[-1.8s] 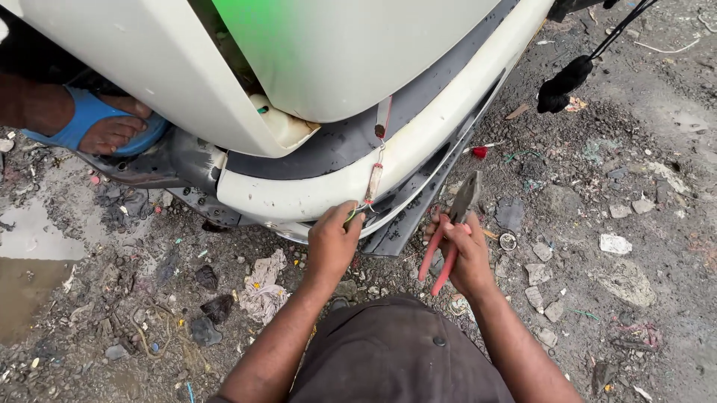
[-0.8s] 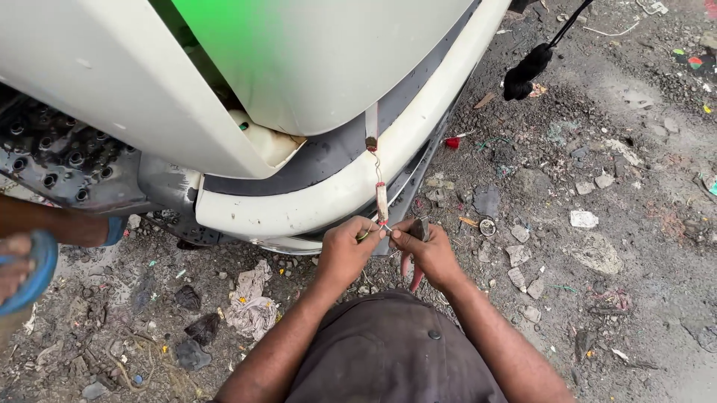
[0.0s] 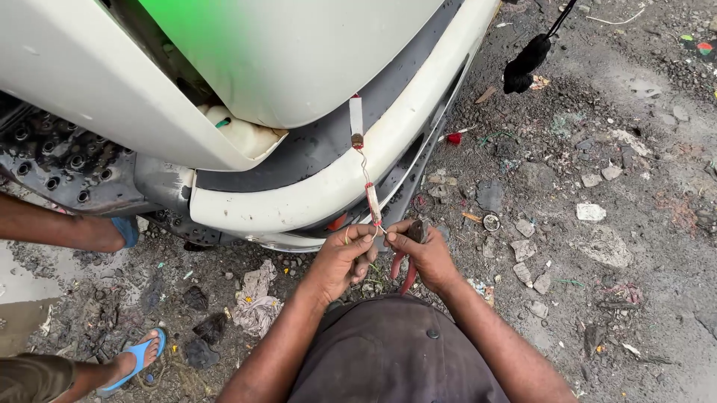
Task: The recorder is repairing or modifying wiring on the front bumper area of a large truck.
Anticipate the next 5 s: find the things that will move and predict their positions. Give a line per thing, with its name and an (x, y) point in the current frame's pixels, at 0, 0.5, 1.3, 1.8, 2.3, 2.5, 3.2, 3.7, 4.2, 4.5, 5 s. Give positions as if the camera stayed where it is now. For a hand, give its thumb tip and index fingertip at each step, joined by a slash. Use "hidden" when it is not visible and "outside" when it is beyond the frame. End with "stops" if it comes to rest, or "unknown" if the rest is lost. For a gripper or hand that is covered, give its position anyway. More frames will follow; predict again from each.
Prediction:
red-handled pliers: (411, 249) (411, 251) (408, 255) (411, 246) (423, 243) (420, 247) (422, 230) (420, 234) (425, 229) (431, 225) (425, 228)
thin green wire: (372, 264) (352, 237) (355, 239) (358, 232) (377, 246) (388, 245) (395, 264) (395, 255) (391, 252) (393, 266) (392, 238)
left hand: (370, 236)/(377, 235) (377, 241)/(378, 234) (379, 239)/(382, 234) (382, 233)/(383, 233) (379, 250)/(385, 242) (388, 247)/(390, 244) (390, 238)/(390, 231) (393, 233)/(393, 228) (390, 226)/(389, 225) (391, 227)/(391, 225) (389, 221)/(386, 222)
right hand: (392, 235)/(388, 236) (393, 236)/(389, 236) (391, 242)/(385, 243) (388, 242)/(392, 228) (400, 230)/(398, 229) (399, 235)/(394, 235) (399, 238)/(396, 235) (402, 232)/(402, 226) (408, 222)/(404, 211) (407, 234)/(399, 221) (398, 222)/(400, 229)

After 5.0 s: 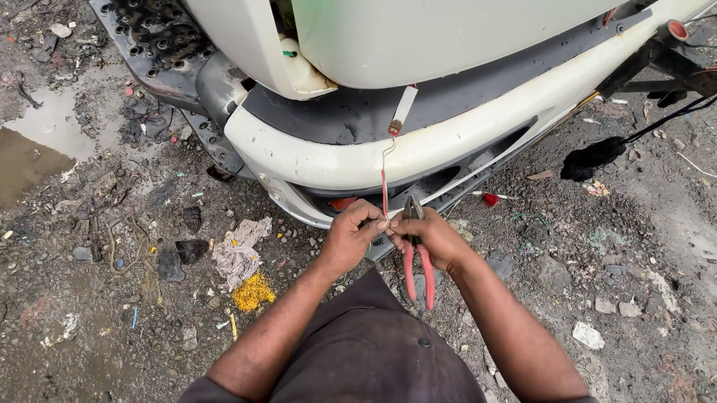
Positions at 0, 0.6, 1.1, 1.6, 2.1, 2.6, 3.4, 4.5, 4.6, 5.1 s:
red-handled pliers: (416, 246) (413, 246) (424, 237) (420, 239) (415, 265) (440, 238) (425, 242) (438, 227) stops
right hand: (394, 229)/(393, 236) (393, 226)/(394, 228) (389, 235)/(390, 219) (392, 227)/(389, 225) (396, 227)/(396, 231) (403, 241)/(407, 224) (399, 223)/(402, 226) (395, 226)/(400, 215) (398, 223)/(402, 219) (393, 224)/(399, 207)

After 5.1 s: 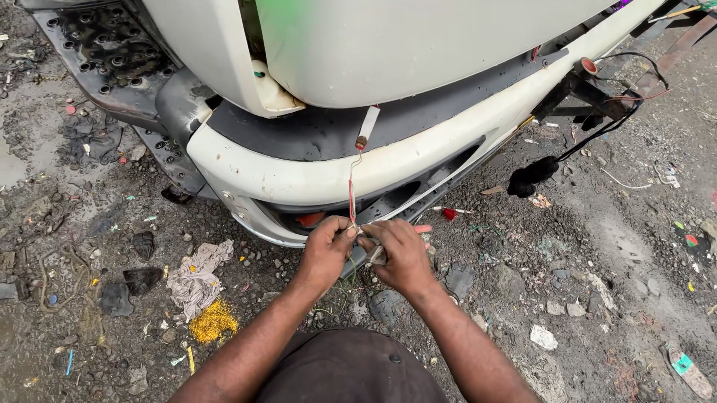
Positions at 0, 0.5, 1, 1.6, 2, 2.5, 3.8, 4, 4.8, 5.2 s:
red-handled pliers: (399, 243) (388, 263) (380, 253) (396, 241) (385, 263) (384, 245) (379, 273) (397, 270) (374, 271) (381, 270)
white and red LED module string: (352, 199) (353, 199) (355, 199) (351, 195) (350, 197) (350, 195) (337, 194) stops
thin green wire: (353, 266) (350, 272) (344, 273) (344, 269) (342, 261) (340, 263) (330, 261) (330, 263) (319, 259) (319, 257)
left hand: (355, 231)/(357, 234) (357, 230)/(355, 232) (358, 231)/(357, 233) (353, 227)/(357, 232) (353, 227)/(352, 228) (353, 226)/(353, 230) (336, 229)/(339, 229) (331, 228)/(335, 226) (325, 230)/(328, 229) (326, 234)/(325, 224)
right hand: (359, 243)/(365, 226) (368, 234)/(366, 239) (365, 236)/(368, 235) (361, 235)/(364, 225) (364, 230)/(363, 234) (361, 230)/(364, 234) (378, 306)/(377, 280) (395, 311)/(394, 297) (405, 301)/(392, 300) (399, 313)/(383, 303)

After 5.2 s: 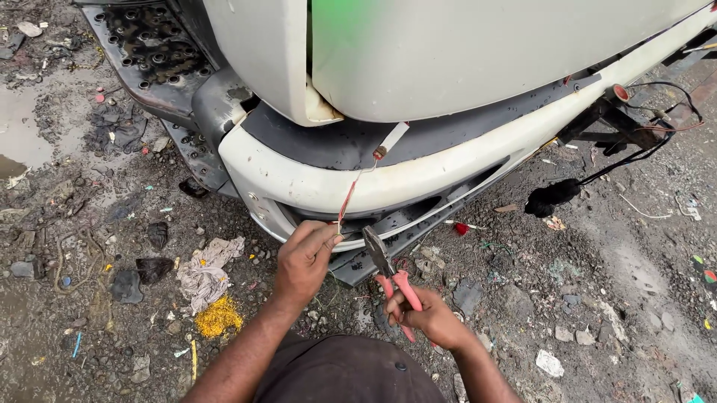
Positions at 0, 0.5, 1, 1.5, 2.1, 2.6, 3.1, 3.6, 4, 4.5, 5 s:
red-handled pliers: (390, 278) (408, 290) (396, 288) (382, 299) (287, 299) (282, 298) (285, 307) (296, 282) (304, 289) (318, 296) (376, 317)
thin green wire: (329, 263) (323, 263) (316, 239) (294, 256) (290, 256) (305, 258) (352, 250) stops
left hand: (339, 238)/(338, 227) (321, 225)/(322, 225) (328, 249)/(327, 236) (280, 290)/(285, 286) (254, 296)/(256, 299) (253, 281)/(253, 280) (241, 259)/(253, 262) (277, 269)/(286, 268) (280, 268)/(283, 273) (290, 265)/(284, 274) (339, 233)/(341, 220)
right hand: (406, 323)/(390, 312) (411, 330)/(400, 315) (401, 327)/(390, 311) (391, 339)/(375, 314) (317, 323)/(293, 300) (298, 328)/(292, 306) (286, 336)/(285, 328) (306, 326)/(302, 285) (316, 321)/(316, 296) (316, 347)/(307, 335) (355, 353)/(356, 326)

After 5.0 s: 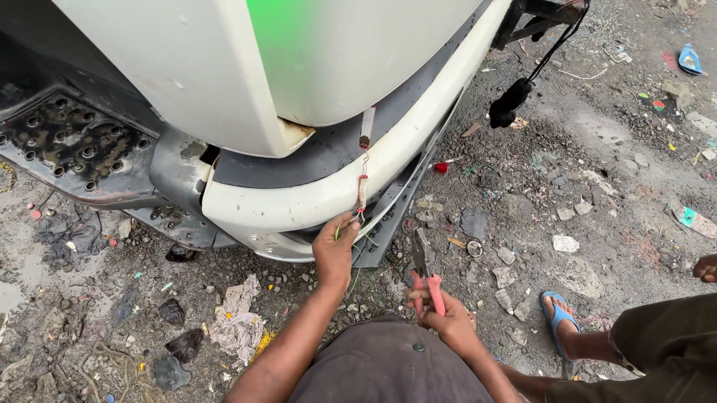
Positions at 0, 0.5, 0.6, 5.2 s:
red-handled pliers: (426, 278) (441, 271) (445, 268) hidden
white and red LED module string: (362, 193) (381, 192) (383, 191) hidden
left hand: (357, 226)/(351, 214) (377, 226)/(380, 214) (379, 224)/(384, 211) unknown
right hand: (425, 317)/(413, 294) (441, 309)/(428, 288) (445, 306)/(431, 285) unknown

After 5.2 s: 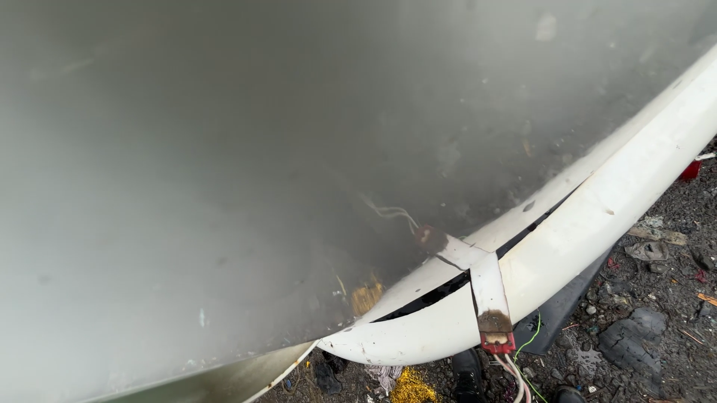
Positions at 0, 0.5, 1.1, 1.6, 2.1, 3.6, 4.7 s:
red-handled pliers: hidden hidden (559, 369) outside outside (223, 286) (223, 286)
white and red LED module string: hidden hidden (495, 385) (488, 331) (477, 330) stops

